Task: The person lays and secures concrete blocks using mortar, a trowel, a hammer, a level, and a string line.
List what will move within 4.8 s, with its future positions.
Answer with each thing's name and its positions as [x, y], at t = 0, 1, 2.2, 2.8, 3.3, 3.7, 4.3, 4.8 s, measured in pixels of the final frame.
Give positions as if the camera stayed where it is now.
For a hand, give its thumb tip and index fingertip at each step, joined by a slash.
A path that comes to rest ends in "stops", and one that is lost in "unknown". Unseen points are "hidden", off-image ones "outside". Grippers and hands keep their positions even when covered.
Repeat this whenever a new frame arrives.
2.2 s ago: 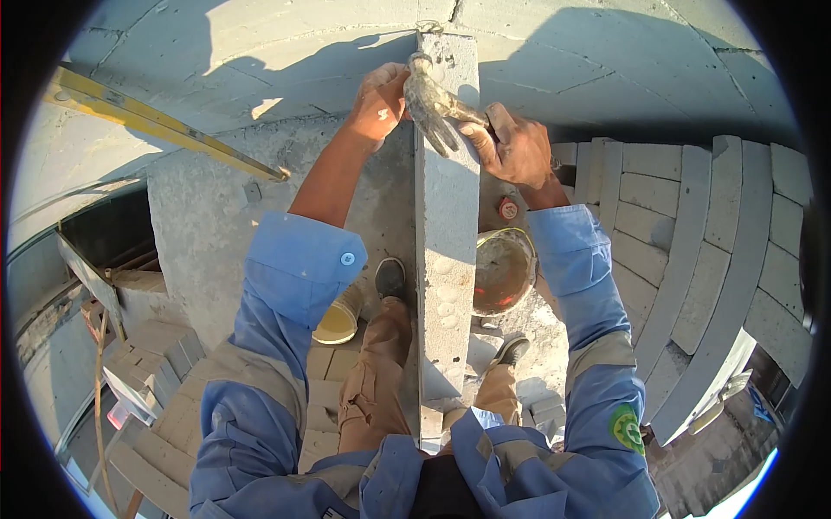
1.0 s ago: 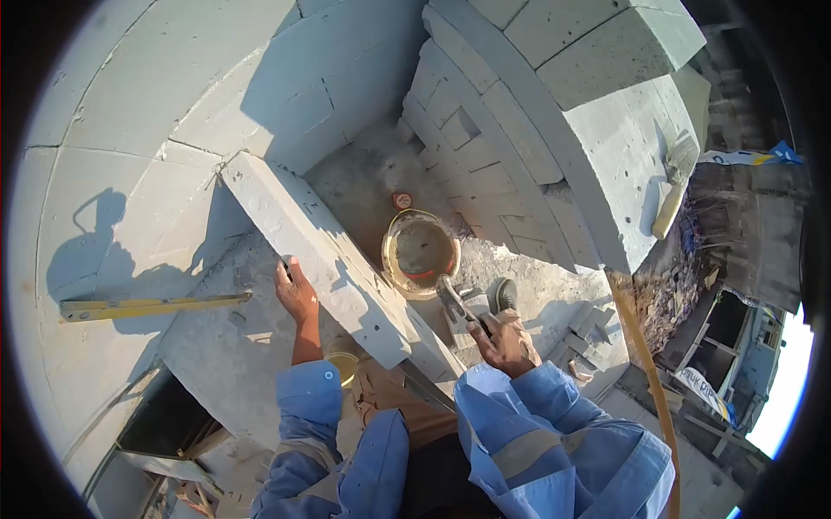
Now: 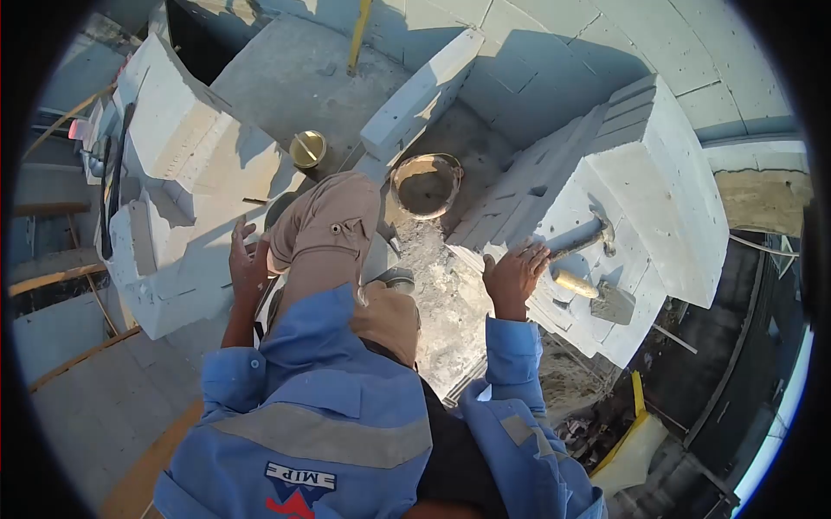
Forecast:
left hand: [265, 237]/[243, 218] [360, 416]/[359, 410] [252, 385]/[256, 379] [236, 392]/[239, 387] [241, 405]/[242, 401] unknown
right hand: [490, 258]/[532, 239] [504, 273]/[525, 258] [236, 369]/[238, 364] [265, 393]/[271, 393] [248, 400]/[251, 397] [251, 402]/[256, 397] [247, 410]/[253, 410] [250, 403]/[256, 402]

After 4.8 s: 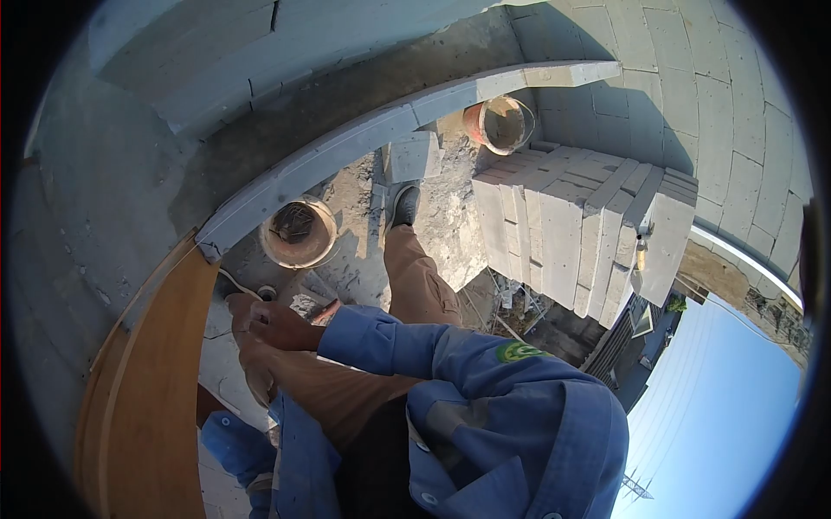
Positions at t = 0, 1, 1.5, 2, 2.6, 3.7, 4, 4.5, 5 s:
string line with wire hook: [223, 333] [220, 318] [223, 330] [228, 335] [229, 334] [224, 327] [233, 329] [233, 321] [171, 275]
right hand: [250, 333]/[257, 330] [244, 304]/[244, 295] [256, 328]/[258, 322] [263, 342]/[262, 334] [265, 340]/[262, 333] [256, 326]/[257, 319] [258, 326]/[261, 321] [253, 314]/[257, 309] [172, 278]/[180, 272]

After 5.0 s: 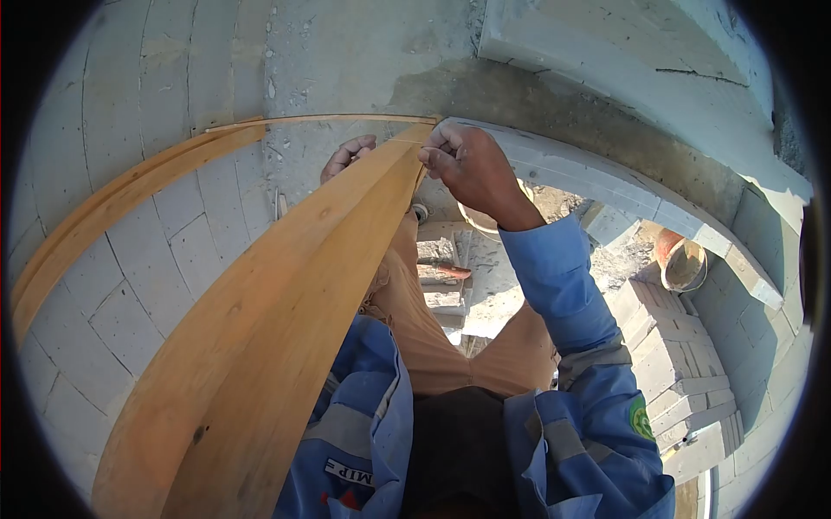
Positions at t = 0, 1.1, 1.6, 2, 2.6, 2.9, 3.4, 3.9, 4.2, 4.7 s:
right hand: [426, 153]/[435, 154] [427, 144]/[416, 139] [421, 148]/[417, 142] [420, 156]/[415, 142] [422, 156]/[414, 142] [420, 182]/[427, 148] [626, 346]/[629, 339] [677, 451]/[677, 443] [687, 442]/[688, 434] [697, 420]/[694, 411]

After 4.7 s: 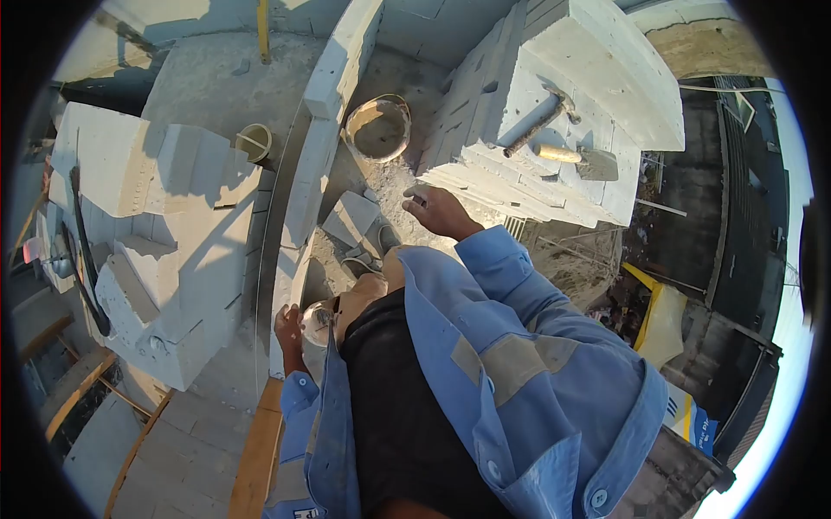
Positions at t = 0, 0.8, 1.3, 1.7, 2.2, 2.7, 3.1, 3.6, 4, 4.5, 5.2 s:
wooden-handled trowel: [578, 158] [574, 180] [362, 139] [355, 137] [347, 135] [345, 136] [343, 122] [340, 126] [346, 121] [352, 124] [356, 117]
left hand: [296, 305]/[288, 305] [283, 305]/[275, 306] [327, 148]/[301, 137] [330, 140]/[305, 136] stops
right hand: [412, 204]/[416, 197] [522, 180]/[534, 185] [349, 157]/[351, 160] [359, 115]/[356, 123] [356, 145]/[361, 144] [354, 150]/[360, 149] [354, 139]/[360, 131] [346, 145]/[354, 139] [357, 138]/[364, 133] [363, 138]/[363, 138] [370, 127]/[373, 124]

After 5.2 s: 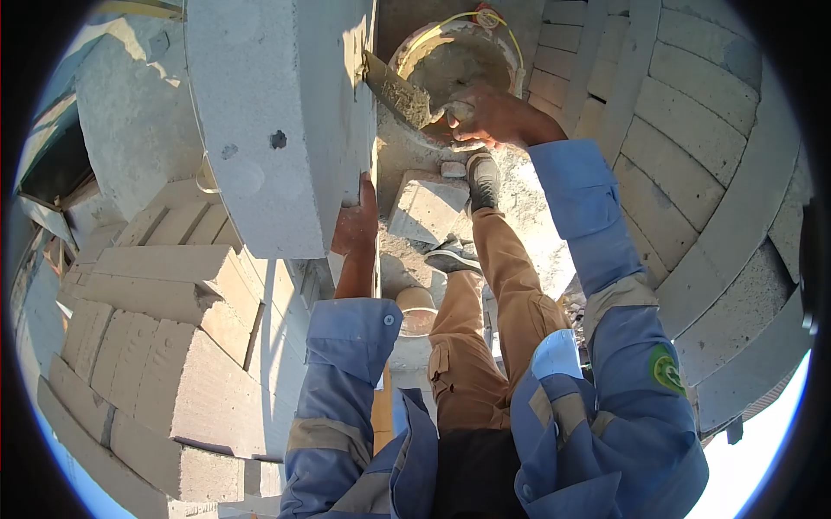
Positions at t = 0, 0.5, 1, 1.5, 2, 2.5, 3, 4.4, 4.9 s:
wooden-handled trowel: [410, 101] [408, 131] [387, 114] [385, 137] [381, 98] [426, 112] [408, 45] [395, 42] [415, 34]
right hand: [457, 138]/[456, 110] [465, 169]/[460, 133] [400, 146]/[415, 124] [419, 170]/[420, 153] [409, 142]/[420, 122] [421, 163]/[430, 150] [417, 79]/[406, 87] [395, 69]/[407, 76] [397, 69]/[411, 74]

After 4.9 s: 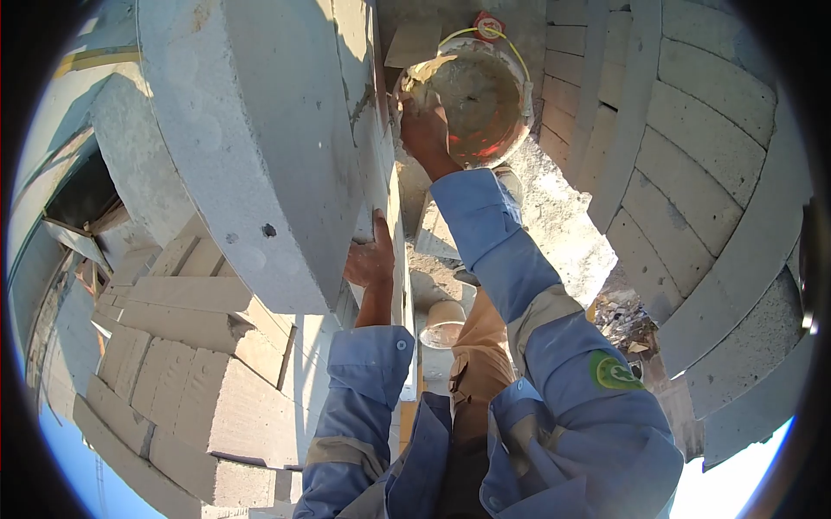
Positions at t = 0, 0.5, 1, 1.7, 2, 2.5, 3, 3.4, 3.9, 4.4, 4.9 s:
wooden-handled trowel: [413, 60] [417, 73] [417, 59] [388, 97] [383, 99] outside [443, 50] [452, 62] [458, 61] outside [396, 54]
left hand: [378, 213]/[328, 223] [380, 214]/[328, 224] [381, 214]/[330, 226] [380, 214]/[332, 225] [380, 215]/[332, 228] [385, 213]/[348, 222] [385, 212]/[351, 220] [377, 217]/[334, 226] [378, 217]/[334, 226] [389, 214]/[355, 224] [383, 210]/[359, 212]
right hand: [400, 99]/[416, 101] [421, 107]/[451, 96] [399, 108]/[410, 100] [391, 134]/[398, 134] [393, 147]/[401, 148] [442, 51]/[437, 56] [422, 56]/[446, 53] [420, 69]/[432, 68] [420, 67]/[434, 66] [429, 4]/outside [411, 87]/[407, 76]

